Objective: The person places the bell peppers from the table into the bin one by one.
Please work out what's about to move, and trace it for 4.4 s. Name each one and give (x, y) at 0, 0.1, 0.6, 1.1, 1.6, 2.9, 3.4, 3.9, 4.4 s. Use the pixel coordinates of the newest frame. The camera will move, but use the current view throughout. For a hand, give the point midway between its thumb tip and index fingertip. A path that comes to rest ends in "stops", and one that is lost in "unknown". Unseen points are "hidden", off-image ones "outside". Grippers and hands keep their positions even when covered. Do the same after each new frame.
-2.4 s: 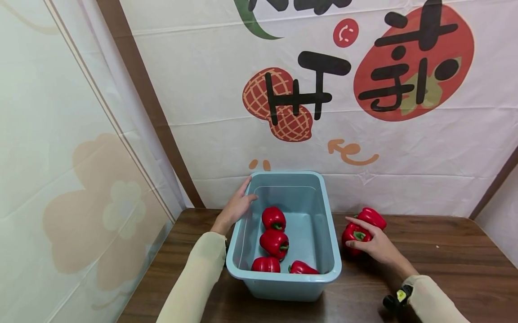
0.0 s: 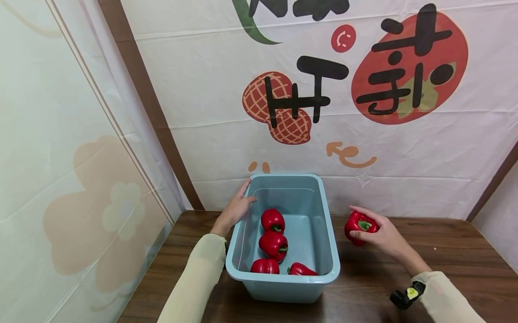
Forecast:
red bell pepper: (360, 228) (361, 227) (364, 224) (367, 218) (369, 214) (368, 206) (366, 204) stops
right hand: (340, 219) (341, 217) (344, 215) (347, 210) (349, 204) (348, 197) (346, 195) stops

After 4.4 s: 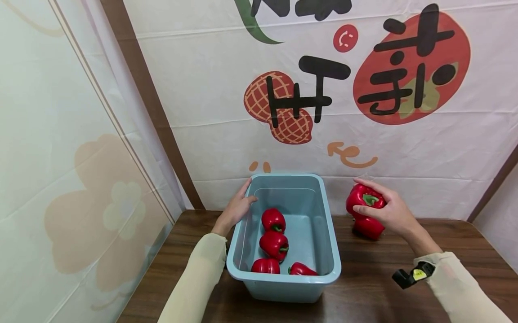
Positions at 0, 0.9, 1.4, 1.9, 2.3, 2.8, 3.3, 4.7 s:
red bell pepper: (365, 201) (358, 197) (352, 196) (345, 195) (340, 194) (334, 195) (327, 197) (316, 204)
right hand: (345, 193) (338, 189) (332, 187) (326, 187) (320, 187) (314, 189) (307, 192) (296, 199)

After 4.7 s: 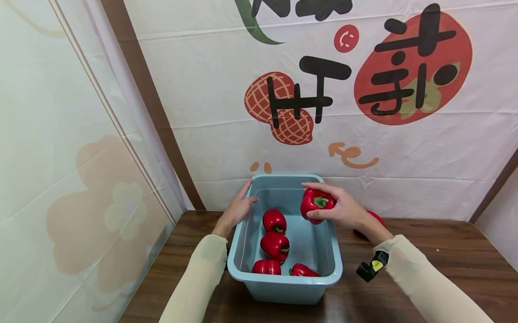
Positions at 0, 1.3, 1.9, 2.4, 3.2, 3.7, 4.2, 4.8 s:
red bell pepper: (317, 205) (310, 213) (309, 217) (308, 218) (307, 220) stops
right hand: (297, 199) (288, 209) (287, 213) unknown

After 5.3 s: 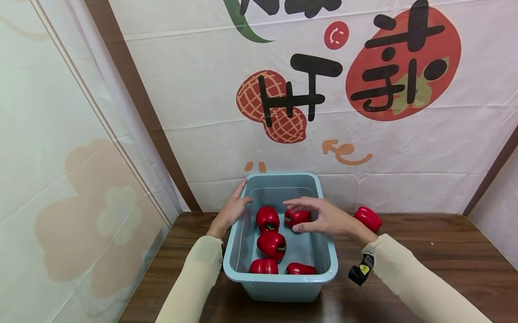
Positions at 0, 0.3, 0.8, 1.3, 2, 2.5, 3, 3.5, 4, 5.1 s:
right hand: (279, 216) (282, 212) (292, 204) (311, 197) (333, 194) (342, 196) (348, 197) (351, 200) (351, 202) (347, 210)

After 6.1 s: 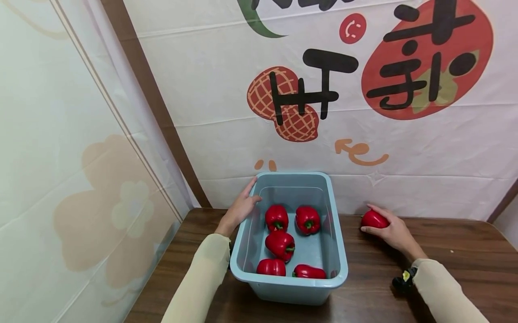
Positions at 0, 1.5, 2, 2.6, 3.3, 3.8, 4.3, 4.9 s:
red bell pepper: (376, 223) (376, 223) (377, 222) (376, 219) (376, 216) (376, 215) stops
right hand: (355, 215) (356, 215) (356, 213) (357, 211) (357, 208) (356, 206) stops

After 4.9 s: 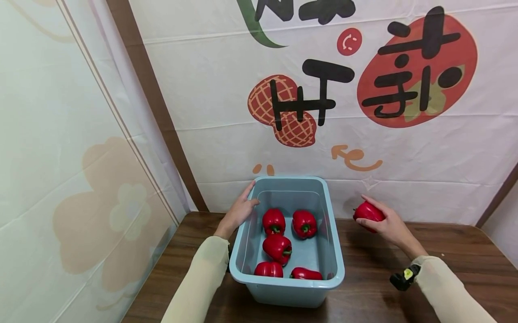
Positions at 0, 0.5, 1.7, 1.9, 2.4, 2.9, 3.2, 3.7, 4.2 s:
red bell pepper: (369, 214) (368, 212) (365, 208) (365, 208) (365, 206) stops
right hand: (350, 207) (349, 205) (347, 201) (347, 200) stops

